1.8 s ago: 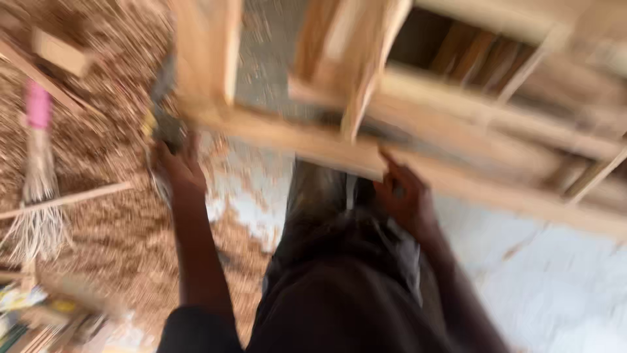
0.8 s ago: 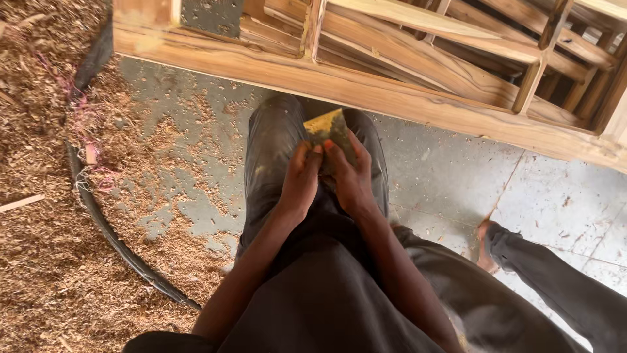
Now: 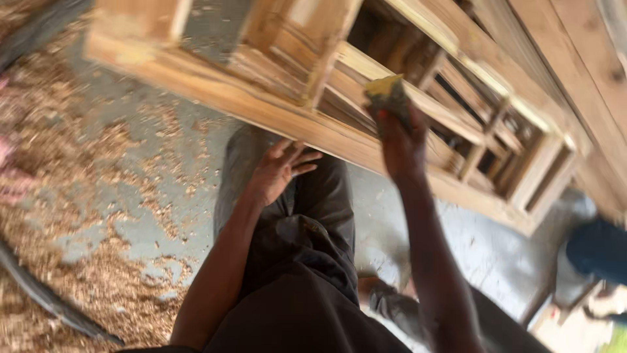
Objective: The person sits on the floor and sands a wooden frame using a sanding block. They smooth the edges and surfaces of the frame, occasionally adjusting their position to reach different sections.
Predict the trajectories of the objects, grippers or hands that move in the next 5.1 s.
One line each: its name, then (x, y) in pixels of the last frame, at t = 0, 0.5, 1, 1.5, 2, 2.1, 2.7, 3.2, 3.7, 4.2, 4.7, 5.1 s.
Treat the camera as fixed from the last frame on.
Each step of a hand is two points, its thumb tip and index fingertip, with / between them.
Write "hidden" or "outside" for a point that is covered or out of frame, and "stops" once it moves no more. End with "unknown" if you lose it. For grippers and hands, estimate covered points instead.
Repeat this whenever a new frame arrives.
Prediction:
small flat sanding block / scraper with yellow edge: (388, 98) (440, 193) (458, 150) (455, 142) (440, 183) (429, 184) (388, 190) (454, 174) (434, 174) (461, 156) (493, 50) (478, 53)
long wooden frame with crossbars: (392, 83) (420, 68) (406, 74) (401, 70) (425, 102) (421, 109) (402, 111) (401, 116) (392, 115) (417, 84) (410, 65) (414, 60)
left hand: (296, 144)/(307, 136) (312, 130)/(313, 119) (317, 128)/(314, 120) (312, 126)/(300, 114) (314, 125)/(310, 124) (318, 125)/(310, 117) (313, 118)/(305, 112) (309, 126)/(301, 117) (312, 123)/(302, 117) (317, 126)/(317, 118) (317, 131)/(323, 120) (324, 129)/(329, 112)
right hand: (383, 114)/(387, 91) (433, 196)/(446, 176) (453, 162)/(464, 139) (453, 160)/(464, 134) (423, 191)/(442, 178) (415, 187)/(431, 175) (392, 208)/(396, 184) (460, 182)/(455, 174) (437, 175)/(432, 180) (459, 154)/(461, 141) (483, 70)/(503, 35) (473, 69)/(487, 39)

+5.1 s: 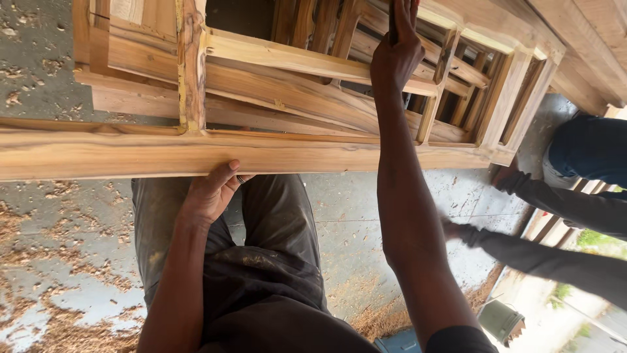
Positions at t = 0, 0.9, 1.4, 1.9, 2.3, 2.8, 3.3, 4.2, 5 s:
small flat sanding block / scraper with yellow edge: (395, 15) outside outside (416, 23) outside (336, 32) outside (388, 16) outside
left hand: (235, 163)/(240, 136) (222, 152)/(232, 142) (231, 153)/(232, 132) (228, 153)/(231, 141) (230, 156)/(232, 132) (227, 153)/(235, 138) (228, 157)/(240, 137) (229, 158)/(240, 136) (224, 151)/(233, 126)
right hand: (395, 34)/outside outside outside (410, 28)/(418, 16) (395, 7)/outside (334, 34)/(336, 15) outside (391, 21)/outside (364, 6)/outside

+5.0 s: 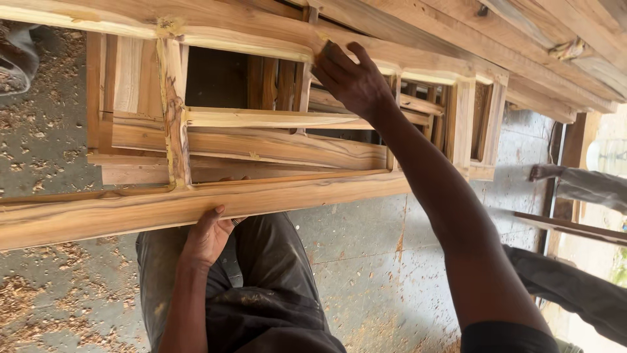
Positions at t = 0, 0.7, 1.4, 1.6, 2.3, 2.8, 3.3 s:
small flat sanding block / scraper with yellow edge: (328, 53) (419, 152) (372, 300) (379, 290) (371, 282) stops
long wooden frame with crossbars: (279, 119) (274, 116) (258, 101) (265, 112) (279, 105) (267, 109) (276, 105)
left hand: (220, 208)/(228, 184) (209, 203)/(222, 174) (217, 168)/(221, 158) (225, 171)/(231, 162) (238, 173)/(244, 162) (231, 176)/(234, 166) (236, 171)/(242, 160)
right hand: (328, 71)/(317, 66) (421, 179)/(413, 160) (371, 307)/(372, 295) (379, 292)/(383, 281) (370, 284)/(369, 276) (363, 281)/(363, 272) (366, 279)/(363, 270)

